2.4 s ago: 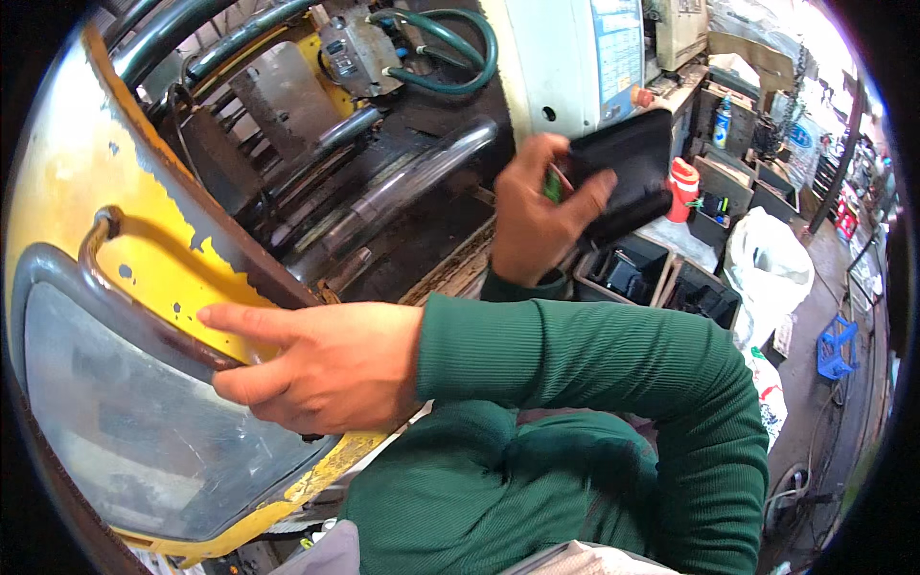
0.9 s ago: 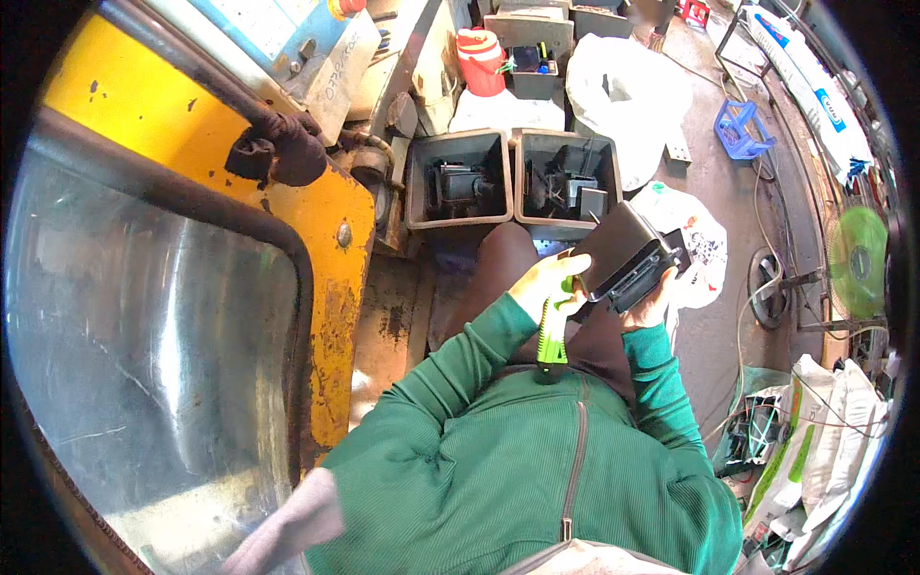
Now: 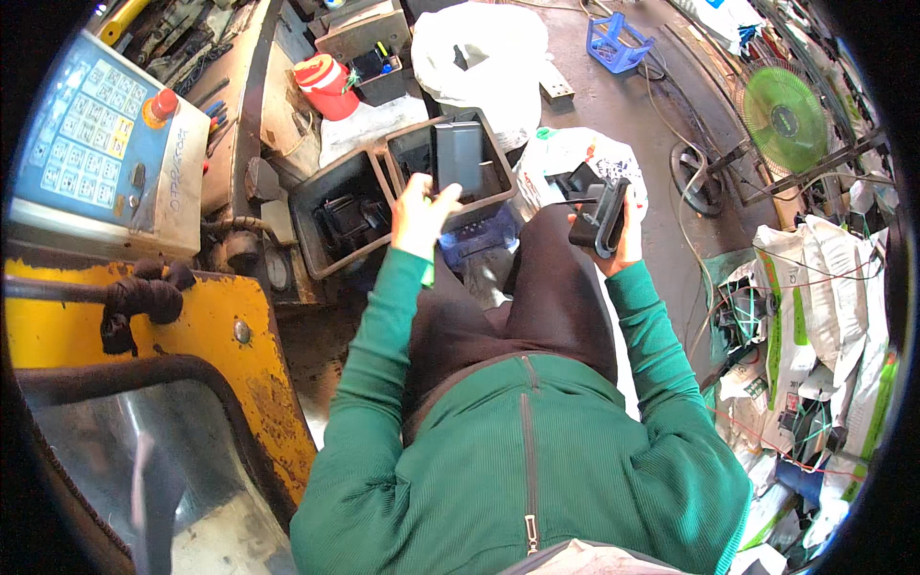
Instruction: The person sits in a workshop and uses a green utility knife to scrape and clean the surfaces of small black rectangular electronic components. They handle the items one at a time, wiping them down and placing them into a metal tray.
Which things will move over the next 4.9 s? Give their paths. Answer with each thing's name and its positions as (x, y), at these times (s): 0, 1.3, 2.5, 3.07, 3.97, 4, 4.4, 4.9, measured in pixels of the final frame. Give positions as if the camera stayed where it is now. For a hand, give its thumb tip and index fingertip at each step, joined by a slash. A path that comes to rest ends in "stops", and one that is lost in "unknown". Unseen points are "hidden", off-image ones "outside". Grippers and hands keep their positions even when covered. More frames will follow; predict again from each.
green utility knife: (428, 267) hidden (471, 112) (554, 175) (525, 302) (529, 315) (522, 332) (517, 326)
black rectangular plastic shell: (459, 158) (470, 141) hidden hidden hidden hidden hidden hidden
black rectangular plastic shell: (609, 218) (601, 215) (610, 218) (607, 236) (604, 331) (602, 322) (596, 301) (586, 314)
thin black plastic sprue: hidden (576, 181) (489, 83) hidden hidden hidden hidden hidden
left hand: (458, 193)/(438, 184) (568, 227)/(561, 205) (501, 75)/(475, 73) (562, 192)/(571, 154) (535, 311)/(532, 286) (540, 327)/(537, 299) (543, 350)/(547, 328) (541, 343)/(542, 327)
right hand: (631, 192)/(593, 194) (601, 202)/(603, 188) (625, 206)/(609, 203) (613, 197)/(581, 200) (625, 296)/(602, 291) (620, 304)/(598, 299) (609, 298)/(591, 296) (597, 311)/(576, 312)

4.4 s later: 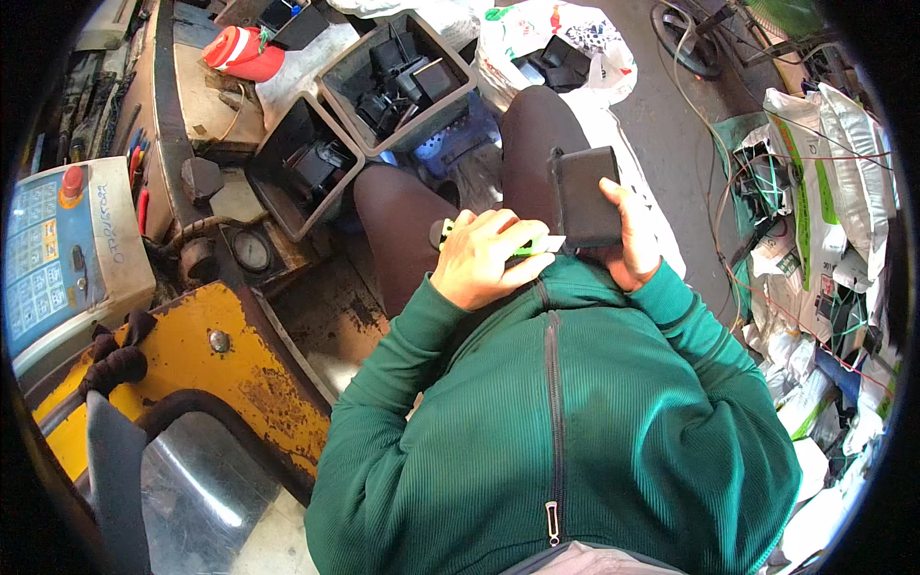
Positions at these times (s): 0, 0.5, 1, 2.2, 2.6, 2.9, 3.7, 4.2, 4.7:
green utility knife: (510, 244) (505, 237) (416, 195) (402, 96) (374, 59) (403, 48) (417, 154) (418, 165) (391, 161)
black rectangular plastic shell: (586, 197) (584, 214) (577, 230) hidden hidden hidden (314, 191) stops
black rectangular plastic shell: hidden hidden hidden hidden hidden (468, 38) (505, 130) (470, 167) (494, 133)
left hand: (541, 260)/(539, 234) (538, 251)/(534, 232) (461, 171)/(446, 174) (446, 95)/(436, 84) (532, 141)/(529, 124) (584, 152)/(583, 147) (456, 134)/(455, 108) (441, 146)/(446, 127) (414, 138)/(414, 116)
right hand: (608, 184)/(586, 184) (597, 201)/(573, 205) (585, 222)/(560, 219) (514, 142)/(505, 143) (504, 135)/(506, 127) (496, 75)/(531, 30) (550, 151)/(516, 109) (479, 205)/(462, 127) (523, 128)/(516, 105)

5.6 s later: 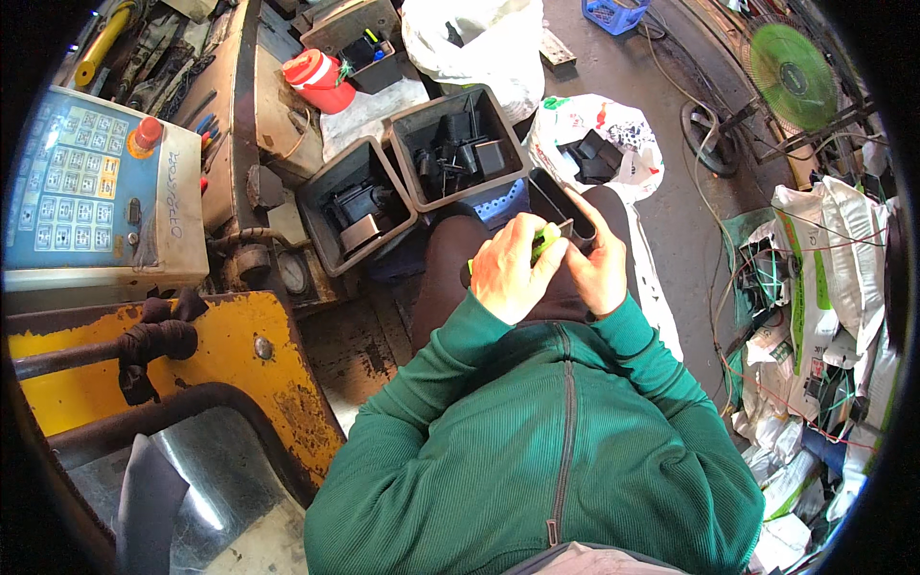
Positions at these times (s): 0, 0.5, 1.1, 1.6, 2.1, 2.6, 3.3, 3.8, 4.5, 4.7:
green utility knife: (538, 244) (458, 193) (479, 140) (467, 182) (518, 206) (507, 211) (540, 224) (560, 233) (508, 204) (487, 199)
black rectangular plastic shell: (561, 208) (571, 237) (632, 157) (609, 147) hidden hidden hidden hidden hidden hidden
black rectangular plastic shell: hidden hidden hidden (530, 168) (585, 186) (562, 226) (571, 186) (577, 191) (579, 199) (574, 210)
left hand: (559, 243)/(538, 228) (474, 191)/(456, 192) (489, 148)/(474, 140) (494, 165)/(489, 140) (553, 223)/(536, 184) (527, 207)/(540, 167) (562, 220)/(542, 200) (579, 233)/(560, 218) (529, 197)/(515, 193) (510, 187)/(493, 184)
right hand: (563, 242)/(571, 193) (576, 252)/(579, 216) (638, 162)/(656, 154) (554, 193)/(539, 164) (593, 204)/(589, 173) (579, 217)/(563, 188) (569, 220)/(574, 184) (573, 222)/(582, 183) (577, 224)/(585, 188) (577, 231)/(582, 195)

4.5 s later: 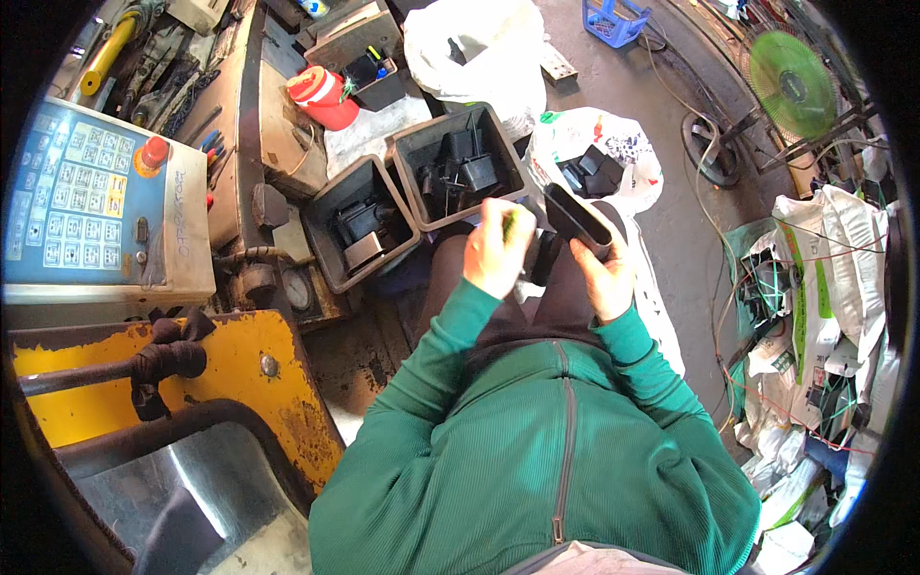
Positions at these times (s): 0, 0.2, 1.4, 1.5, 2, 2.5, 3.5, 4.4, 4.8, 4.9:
green utility knife: (507, 226) (488, 219) (429, 183) (437, 196) (558, 247) (542, 230) (445, 169) (559, 228) (441, 210) (388, 180)
black rectangular plastic shell: hidden hidden (485, 193) (498, 210) (576, 199) (574, 201) hidden hidden hidden hidden
black rectangular plastic shell: hidden hidden hidden hidden hidden hidden (458, 157) (569, 177) (599, 188) (614, 189)
thin black plastic sprue: hidden hidden hidden hidden hidden hidden hidden hidden (496, 166) (461, 112)
left hand: (529, 219)/(515, 214) (510, 207)/(494, 204) (451, 197)/(454, 176) (459, 212)/(465, 191) (575, 254)/(560, 235) (563, 232)/(548, 218) (455, 164)/(457, 174) (577, 231)/(575, 208) (444, 161)/(445, 164) (409, 146)/(410, 143)
right hand: (576, 245)/(584, 209) (575, 252)/(581, 216) (528, 191)/(515, 165) (515, 218)/(492, 187) (574, 231)/(580, 180) (573, 234)/(580, 187) (606, 220)/(609, 203) (579, 189)/(582, 160) (624, 194)/(597, 174) (644, 191)/(618, 174)

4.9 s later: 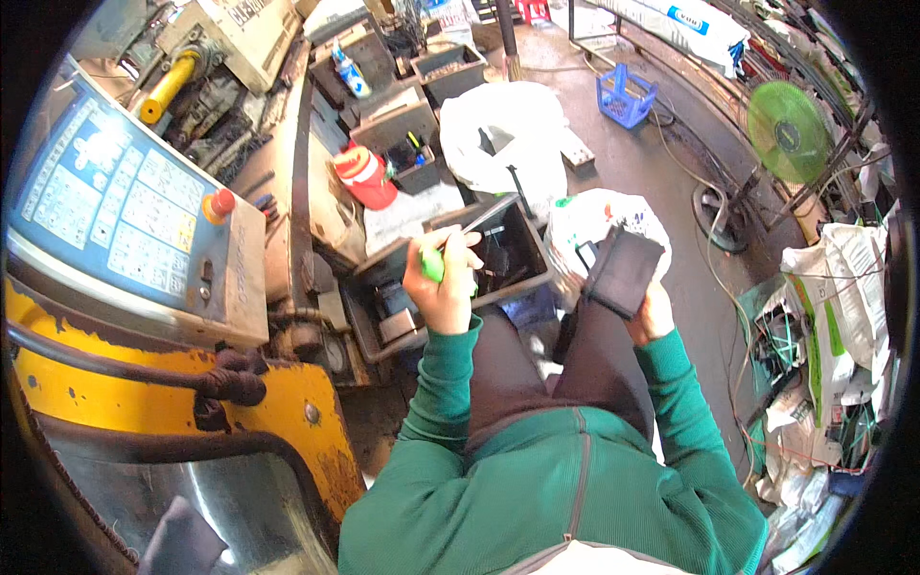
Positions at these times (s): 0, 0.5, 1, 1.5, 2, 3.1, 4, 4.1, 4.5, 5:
green utility knife: (436, 264) (548, 271) (570, 399) (564, 371) (550, 396) (401, 296) (476, 249) (487, 248) (519, 269) (485, 240)
black rectangular plastic shell: (624, 269) (647, 306) (622, 379) (614, 394) (608, 375) (422, 286) (366, 303) stops
black rectangular plastic shell: hidden hidden hidden hidden hidden hidden (496, 266) (501, 262) (545, 260) (572, 255)
left hand: (454, 237)/(454, 234) (570, 267)/(563, 252) (584, 415)/(582, 397) (581, 380)/(579, 368) (572, 409)/(569, 391) (425, 295)/(401, 293) (484, 252)/(478, 251) (495, 250)/(492, 245) (529, 258)/(527, 251) (490, 207)/(489, 211)
right hand: (650, 268)/(627, 255) (669, 298)/(649, 288) (641, 373)/(623, 369) (620, 390)/(606, 387) (620, 372)/(601, 371) (579, 332)/(568, 328) (594, 324)/(583, 319) (585, 290)/(578, 283) (551, 249)/(537, 250) (595, 251)/(577, 244)

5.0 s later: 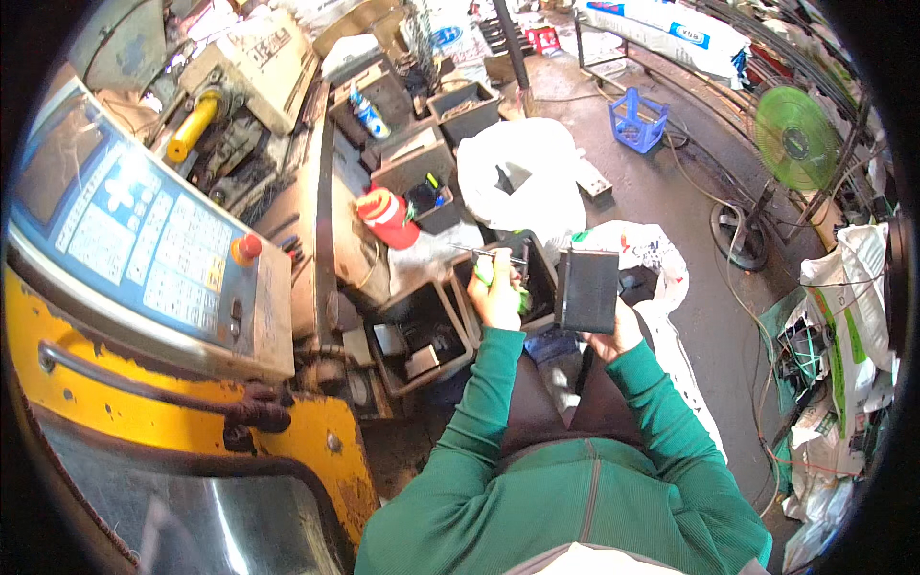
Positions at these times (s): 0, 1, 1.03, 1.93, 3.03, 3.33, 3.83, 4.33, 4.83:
green utility knife: (499, 282) (588, 431) (586, 433) (563, 370) (498, 300) (495, 267) (507, 220) (488, 161) (578, 283)
black rectangular plastic shell: (588, 290) (642, 415) (640, 417) (632, 399) (432, 353) stops
black rectangular plastic shell: hidden hidden hidden hidden (516, 293) (534, 293) (623, 312) (620, 321) (646, 311)
thin black plastic sprue: (500, 257) (496, 211) (496, 211) (496, 211) (496, 211) (496, 211) (494, 210) hidden hidden
left hand: (503, 250)/(503, 253) (603, 443)/(606, 427) (603, 443)/(606, 427) (577, 375)/(573, 365) (509, 302)/(498, 293) (506, 280)/(503, 271) (521, 225)/(510, 213) (499, 167)/(478, 158) (601, 284)/(598, 280)
right hand: (606, 286)/(589, 281) (659, 411)/(643, 406) (657, 413)/(642, 407) (635, 400)/(621, 393) (612, 353)/(603, 346) (580, 287)/(568, 280) (629, 314)/(618, 289) (632, 322)/(618, 305) (645, 308)/(642, 298)

